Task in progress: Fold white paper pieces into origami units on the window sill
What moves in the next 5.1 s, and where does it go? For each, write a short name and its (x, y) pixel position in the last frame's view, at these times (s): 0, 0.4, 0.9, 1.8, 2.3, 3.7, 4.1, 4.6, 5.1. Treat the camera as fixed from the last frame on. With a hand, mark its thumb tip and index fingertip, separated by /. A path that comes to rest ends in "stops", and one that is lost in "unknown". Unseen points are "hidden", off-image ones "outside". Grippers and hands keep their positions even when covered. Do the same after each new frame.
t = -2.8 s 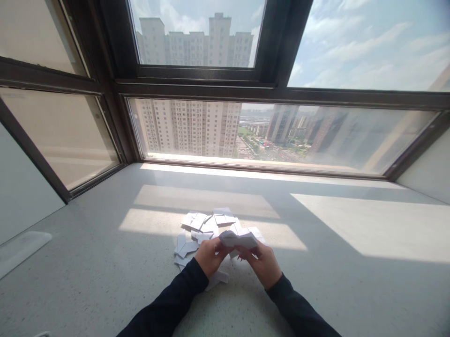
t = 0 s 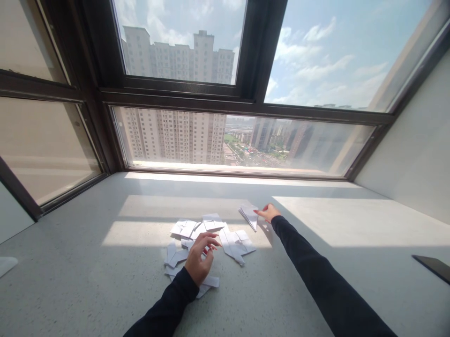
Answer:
long white origami boat: (231, 246) (231, 246) (228, 243) (223, 239) (210, 235) (219, 236) (214, 244) (217, 252) (215, 252)
long white origami boat: (204, 284) (204, 284) (197, 284) (203, 257) hidden (197, 237) (210, 241) (218, 256) (217, 246)
left hand: (210, 252)/(219, 249) (202, 243)/(210, 239) (205, 285)/(206, 265) (208, 238)/(213, 239) (203, 233)/(204, 235) (213, 245)/(211, 237) (214, 247)/(211, 237) (216, 263)/(220, 259) (208, 244)/(213, 244)
right hand: (251, 211)/(260, 212) (228, 239)/(233, 236) (230, 251)/(231, 229) (228, 242)/(228, 232) (234, 235)/(233, 228) (229, 240)/(226, 240) (234, 242)/(226, 239) (228, 245)/(227, 250) (228, 246)/(225, 247)

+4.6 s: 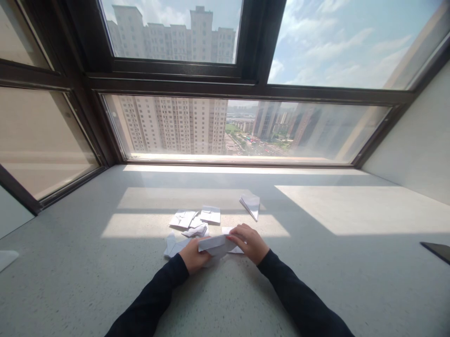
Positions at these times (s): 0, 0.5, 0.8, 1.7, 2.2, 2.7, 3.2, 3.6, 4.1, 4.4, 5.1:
long white origami boat: (217, 243) (214, 243) (217, 242) (218, 246) (226, 221) (230, 217) (232, 214) (223, 224) stops
long white origami boat: (217, 248) (216, 238) (217, 242) (218, 246) (226, 221) (230, 217) (232, 214) (223, 224) stops
long white origami boat: (196, 231) (196, 231) (196, 231) (196, 231) (196, 231) (206, 239) (198, 222) (193, 240) (198, 237) (196, 243) (208, 225)
left hand: (216, 253)/(220, 249) (208, 234)/(214, 234) (216, 248)/(219, 242) (212, 251)/(221, 249) (193, 235)/(204, 229) (205, 245)/(212, 243) (189, 218)/(184, 208) (181, 225)/(172, 235) (199, 228)/(206, 227) (206, 234)/(207, 237) (203, 229)/(204, 221)
right hand: (228, 236)/(228, 240) (228, 237)/(225, 238) (228, 237)/(225, 237) (220, 251)/(221, 254) (234, 227)/(232, 230) (234, 226)/(235, 232) (236, 224)/(237, 233) (231, 235)/(223, 232) (226, 241)/(221, 243) (227, 237)/(224, 241) (230, 233)/(229, 236)

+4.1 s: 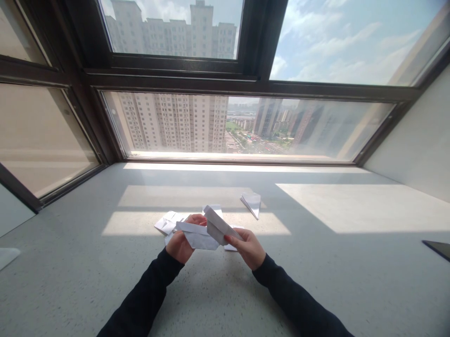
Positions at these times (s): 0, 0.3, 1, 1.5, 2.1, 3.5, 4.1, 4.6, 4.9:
long white origami boat: (219, 227) (222, 224) (222, 225) (212, 243) (218, 242) (214, 241) (224, 238) (262, 218) (261, 226)
long white origami boat: (219, 227) (221, 224) (222, 224) (211, 240) (218, 241) (215, 240) (223, 236) (262, 218) (260, 226)
long white origami boat: (198, 235) (198, 242) (209, 225) (215, 235) (218, 238) (214, 238) (225, 236) (263, 218) (261, 226)
left hand: (199, 226)/(206, 225) (207, 232)/(208, 235) (204, 227)/(205, 219) (201, 238)/(207, 234) (215, 249)/(222, 242) (213, 246)/(203, 244) (214, 246)/(206, 248) (212, 238)/(205, 250) (212, 240)/(207, 251)
right hand: (227, 239)/(222, 241) (227, 235)/(225, 240) (231, 231)/(230, 234) (227, 243)/(226, 246) (226, 244)/(227, 246) (223, 240)/(223, 243) (227, 240)/(227, 238) (269, 217)/(274, 224) (269, 226)/(275, 231)

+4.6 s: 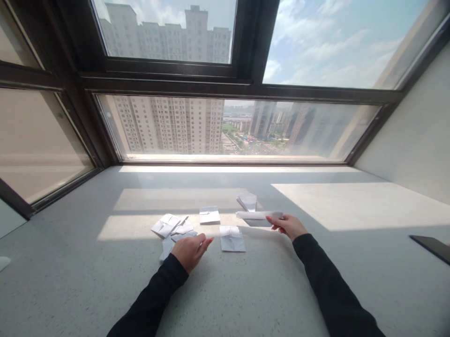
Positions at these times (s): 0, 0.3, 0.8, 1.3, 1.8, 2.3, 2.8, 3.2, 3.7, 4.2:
long white origami boat: (258, 218) (257, 226) stops
long white origami boat: (258, 218) (257, 226) (255, 227) hidden hidden hidden hidden hidden hidden hidden
long white origami boat: (258, 218) (257, 226) (255, 227) hidden hidden hidden hidden hidden hidden hidden
square white origami envelope: (232, 239) (232, 239) (232, 239) (232, 239) (228, 238) (215, 261) (217, 259) (218, 257) (213, 233) (212, 241)
square white origami envelope: (165, 226) (165, 226) (165, 226) (165, 226) (165, 226) (165, 224) (166, 225) (173, 226) (192, 229) (206, 233)
left hand: (209, 239)/(202, 251) (210, 242)/(204, 253) (211, 243)/(204, 254) (212, 243)/(205, 254) (185, 220)/(182, 222) (168, 225)/(156, 218) (169, 226)/(157, 214) (178, 222)/(168, 220) (192, 217)/(190, 218) (202, 222)/(212, 224)
right hand: (265, 217)/(270, 224) (265, 226)/(271, 230) (264, 225)/(268, 226) (247, 220)/(244, 217) (229, 238)/(224, 235) (215, 257)/(207, 247) (218, 258)/(221, 245) (219, 240)/(224, 245) (227, 232)/(229, 235) (222, 236)/(229, 240)

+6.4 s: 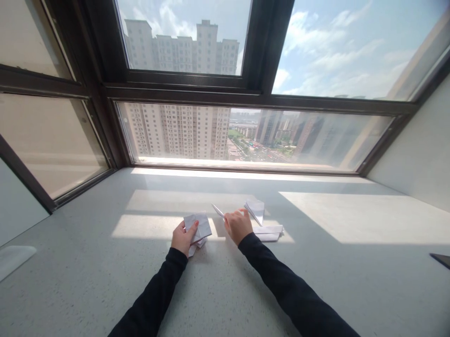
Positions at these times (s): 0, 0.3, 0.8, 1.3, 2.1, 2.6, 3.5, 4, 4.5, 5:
square white origami envelope: (198, 227) (209, 246) (211, 246) (212, 243) (224, 241) (224, 245) (278, 259) (277, 259) hidden hidden
square white origami envelope: (198, 227) (209, 246) (211, 246) (212, 243) (224, 241) (224, 245) (278, 260) (277, 260) hidden hidden
square white origami envelope: (220, 213) (213, 229) (213, 234) (213, 235) (225, 238) (224, 244) (278, 257) stops
left hand: (200, 222)/(197, 219) (215, 235)/(210, 226) (215, 233)/(211, 225) (206, 222)/(211, 226) (225, 248)/(226, 240) (224, 250)/(223, 245) (221, 245)/(225, 251) (221, 245)/(225, 251) (218, 240)/(221, 245) (195, 234)/(186, 229)
right hand: (227, 219)/(226, 221) (224, 240)/(215, 233) (222, 247)/(213, 240) (219, 250)/(213, 241) (230, 239)/(229, 242) (230, 249)/(229, 253) (280, 257)/(284, 262) (281, 255)/(288, 255) (283, 248)/(286, 244) (221, 251)/(223, 248)

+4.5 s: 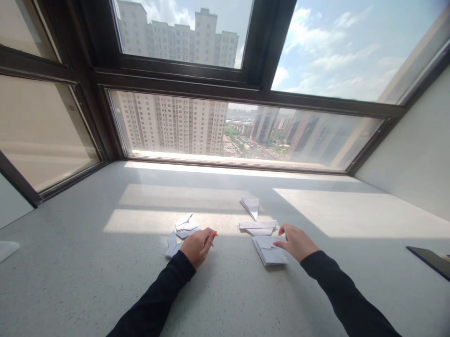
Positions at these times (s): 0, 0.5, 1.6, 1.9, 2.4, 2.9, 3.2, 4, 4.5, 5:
white origami butterfly: (186, 224) (186, 224) (205, 229) (198, 220) (191, 215) (212, 225) (215, 229) (215, 228) (217, 230) (213, 235)
white origami butterfly: (187, 233) (187, 233) (206, 248) (201, 252) (203, 257) (217, 229) (216, 231) (215, 231) (218, 232) (213, 237)
white origami butterfly: (174, 247) (174, 247) (174, 247) (174, 247) (174, 247) (174, 247) (174, 247) (174, 247) (174, 247) (186, 253)
left hand: (214, 235)/(216, 240) (190, 229)/(181, 224) (207, 234)/(206, 236) (202, 223)/(201, 219) (188, 214)/(192, 212) (213, 237)/(213, 221) (213, 248)/(217, 224) (215, 235)/(213, 219) (206, 254)/(214, 231) (184, 260)/(181, 246)
right hand: (276, 242)/(279, 238) (217, 246)/(218, 242) (213, 244)/(213, 227) (207, 245)/(216, 223) (210, 251)/(210, 249) (223, 228)/(224, 229) (222, 228)/(224, 230) (219, 231)/(226, 227) (219, 232)/(219, 234) (216, 238)/(219, 244)

